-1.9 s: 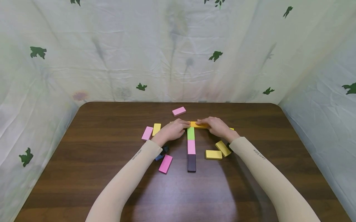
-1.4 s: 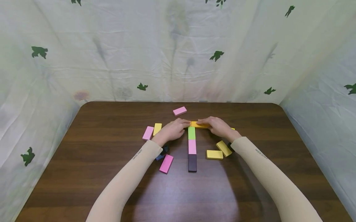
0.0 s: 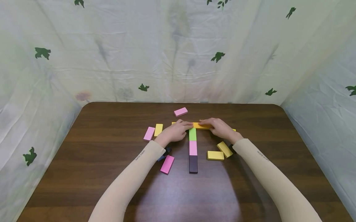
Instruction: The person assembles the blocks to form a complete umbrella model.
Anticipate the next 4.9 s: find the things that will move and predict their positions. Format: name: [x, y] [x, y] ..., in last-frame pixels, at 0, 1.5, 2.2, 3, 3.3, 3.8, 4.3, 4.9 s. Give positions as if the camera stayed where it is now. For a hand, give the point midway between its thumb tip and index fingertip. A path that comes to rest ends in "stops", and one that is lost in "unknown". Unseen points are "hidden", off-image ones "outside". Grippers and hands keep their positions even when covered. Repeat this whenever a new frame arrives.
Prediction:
bright yellow block: [234, 130] [228, 131] [226, 130] [218, 122] stops
right hand: [199, 125] [219, 130] [218, 129] [210, 121] stops

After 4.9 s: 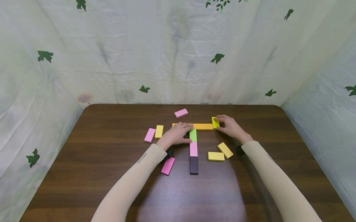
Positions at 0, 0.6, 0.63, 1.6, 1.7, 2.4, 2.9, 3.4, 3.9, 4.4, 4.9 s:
pale yellow block: [225, 150] [225, 150] [225, 150] [225, 150] [225, 150] [225, 150] [225, 151] [225, 147] [223, 141] [221, 129] [219, 121]
right hand: [210, 123] [210, 123] [210, 123] [215, 128] [216, 130] [214, 145] [217, 151] [217, 147] [215, 140] [214, 128] [212, 121]

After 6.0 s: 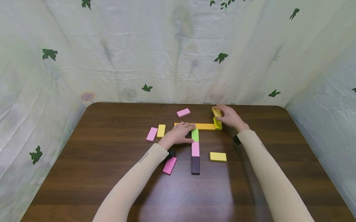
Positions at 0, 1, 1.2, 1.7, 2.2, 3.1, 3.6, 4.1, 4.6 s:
right hand: [210, 112] [207, 110] [207, 110] [208, 112] [209, 114] [210, 115] [212, 115] [213, 122] [213, 131]

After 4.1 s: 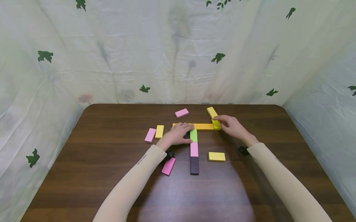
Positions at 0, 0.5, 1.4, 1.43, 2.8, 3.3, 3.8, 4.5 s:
pale yellow block: [216, 157] [216, 157] [217, 157] [217, 157] [215, 146] [213, 136] [211, 127] [208, 121]
right hand: [212, 122] [211, 131] [208, 154] [208, 155] [209, 146] [208, 136] [206, 127] [204, 120]

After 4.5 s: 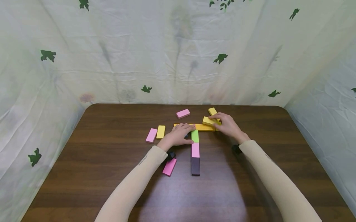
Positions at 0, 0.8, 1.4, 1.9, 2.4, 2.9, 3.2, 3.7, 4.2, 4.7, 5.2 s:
pale yellow block: [210, 121] [206, 115] [204, 112] [203, 113] [203, 113] [201, 110] [200, 109] [201, 107] stops
right hand: [205, 121] [202, 115] [200, 112] [199, 112] [204, 115] [202, 113] [201, 112] [202, 110] [202, 110] [203, 109] [207, 111]

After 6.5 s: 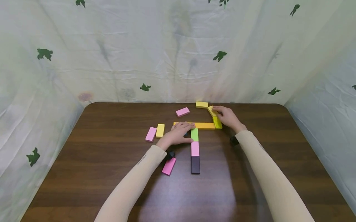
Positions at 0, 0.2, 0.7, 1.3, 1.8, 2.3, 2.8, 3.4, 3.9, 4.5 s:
right hand: [209, 111] [210, 113] [210, 115] [210, 118] [207, 121] [200, 126] [193, 129] stops

